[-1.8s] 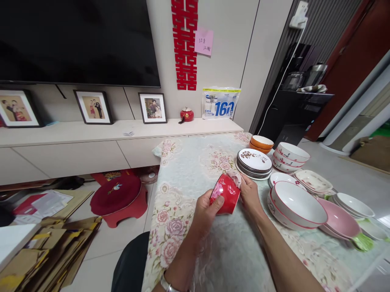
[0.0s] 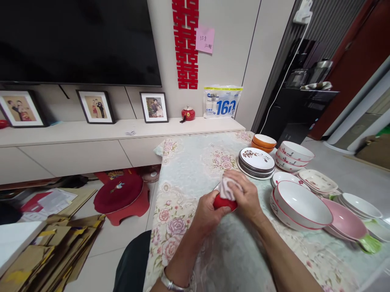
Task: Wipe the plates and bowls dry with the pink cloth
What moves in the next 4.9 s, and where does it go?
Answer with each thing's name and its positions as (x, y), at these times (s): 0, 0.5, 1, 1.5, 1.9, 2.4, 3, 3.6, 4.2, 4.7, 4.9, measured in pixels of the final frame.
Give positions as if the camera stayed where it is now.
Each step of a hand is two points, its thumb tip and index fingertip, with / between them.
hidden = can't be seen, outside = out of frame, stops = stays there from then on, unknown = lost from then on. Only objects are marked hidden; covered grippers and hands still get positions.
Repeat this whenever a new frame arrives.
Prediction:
red bowl with white interior: (224, 200) (226, 200) (227, 201) (228, 194) (225, 197) (210, 183) (209, 181) (226, 197) (229, 192) (222, 193) (222, 190)
pink cloth: (227, 188) (214, 197) (234, 191) (236, 181) (227, 185) (218, 186) (214, 187) (235, 186) (240, 179) (229, 181) (230, 181)
left hand: (231, 208)/(226, 205) (227, 204)/(225, 200) (232, 212)/(228, 208) (227, 210)/(224, 208) (230, 208)/(227, 203) (223, 194)/(218, 180) (223, 196)/(218, 183) (229, 214)/(224, 211) (224, 211)/(221, 210) (229, 206)/(226, 203) (228, 204)/(224, 200)
right hand: (228, 183)/(223, 177) (216, 196)/(208, 188) (232, 185)/(227, 183) (238, 175)/(232, 171) (230, 181)/(225, 172) (224, 190)/(215, 175) (222, 193)/(213, 177) (234, 183)/(228, 177) (241, 172)/(233, 170) (231, 179)/(226, 168) (233, 179)/(228, 168)

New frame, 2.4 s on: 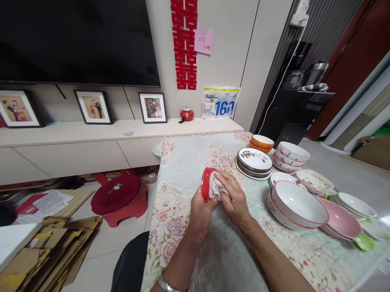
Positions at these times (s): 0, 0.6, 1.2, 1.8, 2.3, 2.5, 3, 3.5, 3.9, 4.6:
red bowl with white interior: (208, 183) (208, 181) (224, 197) (227, 193) (221, 193) (221, 190) (222, 189) (219, 187) (212, 187) (212, 187)
pink cloth: (216, 187) (212, 187) (233, 187) (239, 179) (228, 181) (228, 181) (232, 184) (229, 180) (221, 194) (220, 187)
left hand: (221, 194)/(216, 180) (222, 196)/(217, 183) (227, 214)/(222, 211) (222, 211)/(220, 210) (227, 206)/(224, 203) (226, 204)/(223, 200) (225, 203)/(222, 199) (223, 202)/(221, 197) (226, 206)/(227, 205) (222, 200)/(221, 203)
right hand: (222, 191)/(213, 175) (220, 193)/(211, 177) (233, 183)/(226, 177) (239, 172)/(231, 170) (230, 179)/(225, 168) (231, 180)/(226, 169) (234, 176)/(228, 171) (232, 181)/(226, 170) (222, 193)/(215, 189) (222, 186)/(217, 174)

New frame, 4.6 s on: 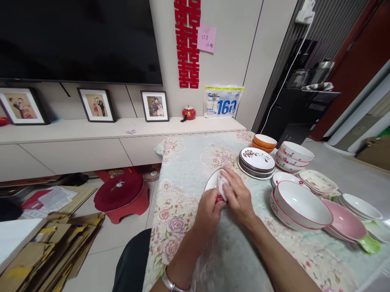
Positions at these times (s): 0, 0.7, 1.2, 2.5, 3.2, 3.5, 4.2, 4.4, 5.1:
red bowl with white interior: (214, 186) (211, 187) (211, 187) (223, 190) (216, 190) (222, 190) (219, 188) (212, 180) (210, 181)
pink cloth: (222, 186) (215, 183) (216, 183) (236, 186) (221, 186) (234, 183) (226, 180) (215, 184) (217, 182)
left hand: (224, 199)/(222, 202) (219, 197)/(218, 195) (220, 197)/(220, 194) (223, 208)/(222, 206) (225, 205)/(224, 203) (226, 211)/(224, 209) (224, 206)/(223, 206) (224, 202)/(225, 201) (220, 194)/(217, 181)
right hand: (225, 185)/(219, 172) (218, 189)/(214, 173) (220, 188)/(216, 173) (235, 175)/(227, 169) (224, 187)/(217, 175) (237, 176)/(228, 168) (229, 182)/(224, 169) (218, 191)/(212, 177) (221, 186)/(218, 169)

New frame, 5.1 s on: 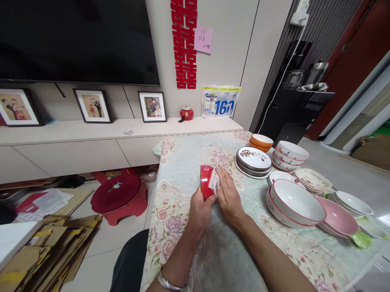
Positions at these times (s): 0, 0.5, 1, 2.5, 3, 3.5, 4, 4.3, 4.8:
red bowl with white interior: (207, 181) (215, 186) (215, 185) (225, 190) (215, 190) (220, 190) (212, 196) (224, 191) (219, 193)
pink cloth: (214, 182) (226, 180) (226, 177) (236, 189) (221, 182) (228, 181) (216, 182) (237, 189) (224, 180)
left hand: (217, 194)/(214, 181) (223, 206)/(222, 205) (213, 204)/(218, 204) (227, 201)/(221, 205) (223, 201)/(219, 203) (219, 210)/(222, 206) (220, 202)/(221, 198) (226, 214)/(223, 210) (227, 206)/(227, 198)
right hand: (218, 186)/(215, 169) (229, 180)/(225, 168) (227, 179)/(223, 167) (233, 172)/(226, 176) (224, 184)/(219, 172) (230, 178)/(224, 169) (217, 192)/(211, 178) (236, 172)/(228, 169) (227, 180)/(220, 170)

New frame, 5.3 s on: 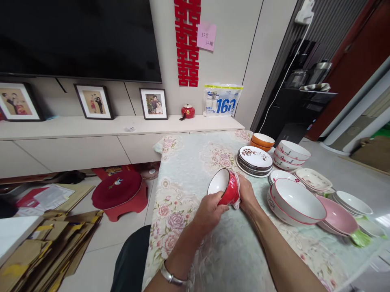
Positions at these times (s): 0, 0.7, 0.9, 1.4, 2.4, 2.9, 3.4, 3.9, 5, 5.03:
red bowl with white interior: (224, 187) (223, 187) (222, 186) (213, 182) (216, 185) (214, 181) (220, 192) (225, 188) (211, 185) (211, 185)
pink cloth: (238, 190) (236, 188) (233, 185) (225, 174) (231, 179) (226, 180) (226, 181) (234, 179) (214, 177) (214, 177)
left hand: (228, 208)/(226, 208) (230, 205)/(230, 202) (228, 201)/(229, 196) (219, 188)/(214, 175) (217, 189)/(215, 177) (224, 193)/(221, 180) (229, 203)/(229, 196) (219, 203)/(224, 200) (221, 190)/(219, 177) (221, 190)/(220, 178)
right hand: (235, 172)/(228, 176) (234, 174)/(226, 172) (235, 175)/(226, 170) (227, 177)/(222, 171) (233, 176)/(232, 177) (227, 181)/(226, 180) (229, 182)/(227, 181) (238, 174)/(230, 173) (220, 184)/(215, 170) (221, 184)/(216, 170)

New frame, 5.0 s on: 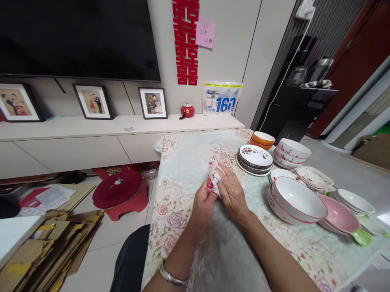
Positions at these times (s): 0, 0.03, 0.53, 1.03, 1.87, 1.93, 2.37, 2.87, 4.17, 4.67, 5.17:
red bowl with white interior: (210, 184) (210, 184) (221, 181) (217, 184) (222, 186) (221, 186) (218, 185) (223, 186) (218, 184) (217, 183) (217, 179)
pink cloth: (214, 176) (214, 176) (234, 189) (235, 189) (236, 190) (236, 190) (226, 180) (237, 193) (234, 189) (232, 190) (227, 197)
left hand: (220, 189)/(219, 176) (220, 189)/(219, 177) (225, 197)/(225, 199) (228, 201)/(227, 192) (228, 208)/(231, 206) (228, 208)/(231, 205) (229, 201)/(229, 192) (229, 206)/(231, 193) (224, 194)/(218, 174) (225, 193)/(218, 174) (226, 192)/(221, 179)
right hand: (219, 183)/(214, 169) (220, 183)/(215, 169) (235, 170)/(226, 171) unknown

